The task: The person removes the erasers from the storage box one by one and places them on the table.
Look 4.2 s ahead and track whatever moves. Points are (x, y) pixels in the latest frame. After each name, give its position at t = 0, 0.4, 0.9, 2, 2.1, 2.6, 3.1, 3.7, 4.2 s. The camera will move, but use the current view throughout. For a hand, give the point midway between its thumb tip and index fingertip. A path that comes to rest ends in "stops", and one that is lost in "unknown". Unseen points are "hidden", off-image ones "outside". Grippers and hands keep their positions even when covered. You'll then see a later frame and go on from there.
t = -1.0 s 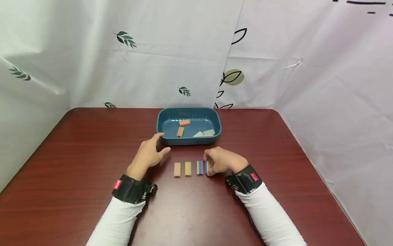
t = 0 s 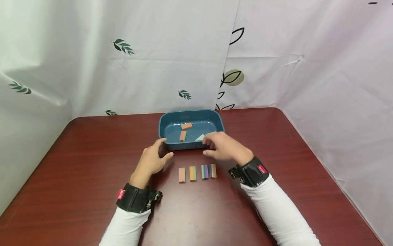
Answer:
orange and green striped eraser: (187, 126) (187, 126) (187, 126) hidden hidden hidden (186, 126) (187, 124) (194, 130)
right hand: (204, 150) (191, 125) (186, 124) (183, 128) (183, 128) (184, 128) (185, 125) (187, 124) (193, 129)

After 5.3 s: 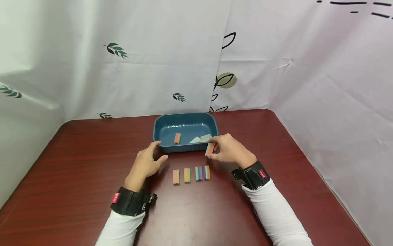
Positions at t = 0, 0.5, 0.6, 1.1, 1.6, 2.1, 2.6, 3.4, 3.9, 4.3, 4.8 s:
orange and green striped eraser: (209, 149) (213, 159) (214, 159) (214, 165) stops
right hand: (209, 151) (215, 160) (215, 161) (215, 166) (215, 168) (214, 168) (211, 158) (194, 134) (184, 131) (179, 135) (176, 137)

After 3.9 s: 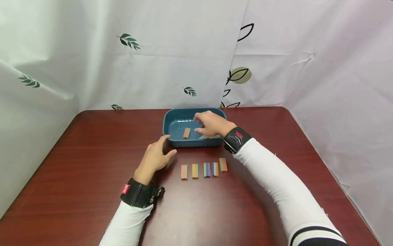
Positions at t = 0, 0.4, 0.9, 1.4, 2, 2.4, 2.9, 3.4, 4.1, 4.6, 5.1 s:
coral and green striped eraser: (187, 133) (187, 133) (187, 133) (186, 134) (185, 135) (186, 134) (187, 132) (190, 129) (199, 132) (208, 135) (217, 139)
right hand: (195, 127) (189, 131) (186, 133) (186, 133) (185, 137) (186, 137) (185, 133) (189, 131) (198, 133) (207, 136) (217, 141)

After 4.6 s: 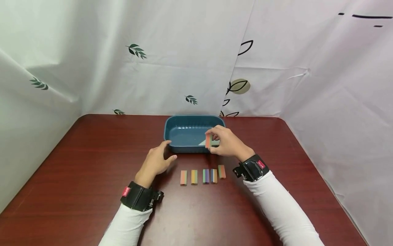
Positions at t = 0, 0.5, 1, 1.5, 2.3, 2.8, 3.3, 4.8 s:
coral and green striped eraser: (209, 141) (217, 145) (225, 150) (230, 154) (230, 165) (229, 165) stops
right hand: (208, 142) (217, 147) (225, 153) (230, 156) (231, 167) (231, 168) (231, 168) (213, 134)

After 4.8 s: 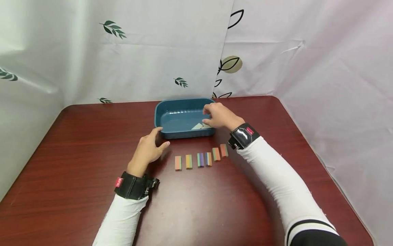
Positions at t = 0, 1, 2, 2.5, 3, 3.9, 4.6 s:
white eraser: (197, 126) (195, 128) (193, 129) (192, 127) (191, 124) (182, 125) (176, 143)
right hand: (205, 119) (196, 129) (196, 130) (194, 129) (189, 125) (182, 125) (176, 141)

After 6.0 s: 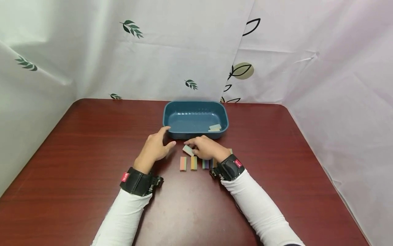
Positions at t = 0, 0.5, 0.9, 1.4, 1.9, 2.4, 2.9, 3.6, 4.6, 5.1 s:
right hand: (188, 147) (188, 150) (188, 151) (186, 145) (192, 125) (205, 120) (209, 118) (214, 128) (218, 131) (218, 128)

